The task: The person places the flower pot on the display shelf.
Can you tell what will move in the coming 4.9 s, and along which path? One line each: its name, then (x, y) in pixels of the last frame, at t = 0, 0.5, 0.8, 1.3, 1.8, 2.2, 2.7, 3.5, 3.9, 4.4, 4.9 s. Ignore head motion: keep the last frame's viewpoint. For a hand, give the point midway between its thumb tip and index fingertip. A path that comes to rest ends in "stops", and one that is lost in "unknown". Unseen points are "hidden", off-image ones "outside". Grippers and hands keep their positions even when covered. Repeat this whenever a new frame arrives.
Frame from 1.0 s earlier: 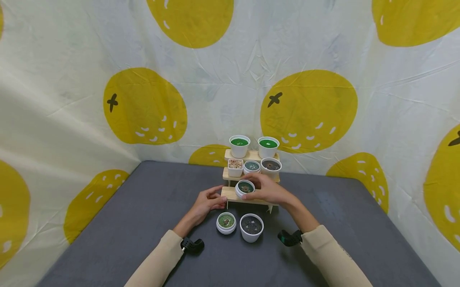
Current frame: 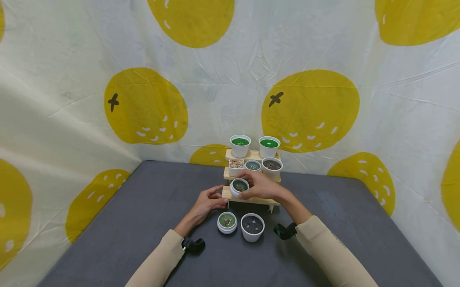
right hand: (241, 188) (237, 189) (236, 190) (236, 191) (238, 191) (241, 193) (242, 191) (240, 192) (241, 191) (246, 193) (251, 194)

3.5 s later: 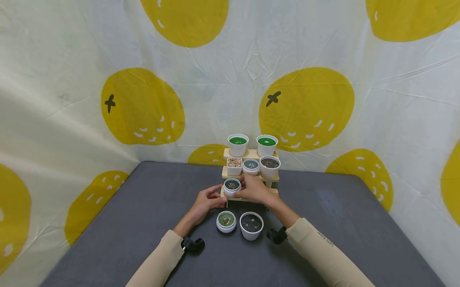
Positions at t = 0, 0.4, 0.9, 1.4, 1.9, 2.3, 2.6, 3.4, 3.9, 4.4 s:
right hand: (239, 190) (239, 189) (245, 191) (250, 193) (249, 205) (249, 217) (250, 219) (253, 228) stops

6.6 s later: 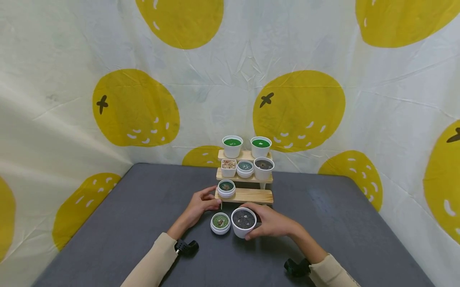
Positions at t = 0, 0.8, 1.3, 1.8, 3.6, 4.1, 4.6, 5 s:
tapered white pot with dark gray filling: (244, 222) (244, 200) (245, 195) (248, 191) (246, 188) stops
right hand: (244, 225) (245, 202) (246, 197) (249, 192) stops

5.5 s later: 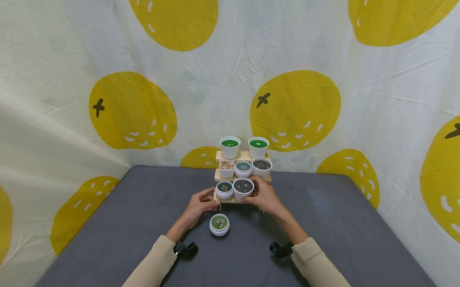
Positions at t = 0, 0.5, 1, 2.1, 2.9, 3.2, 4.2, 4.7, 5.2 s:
right hand: (248, 192) (248, 192) (249, 191) (254, 193) (256, 192) (244, 204) (221, 219) (220, 225) (221, 229)

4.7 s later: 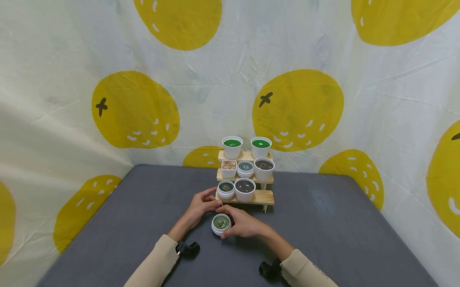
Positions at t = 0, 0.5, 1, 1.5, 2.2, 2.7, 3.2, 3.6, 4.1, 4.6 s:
small round white pot with light green filling: (221, 224) (222, 226) (228, 220) (244, 220) (262, 208) (269, 197) (267, 194) (266, 193) stops
right hand: (222, 225) (223, 229) (228, 223) (243, 222) (263, 209) (272, 197) (270, 195) stops

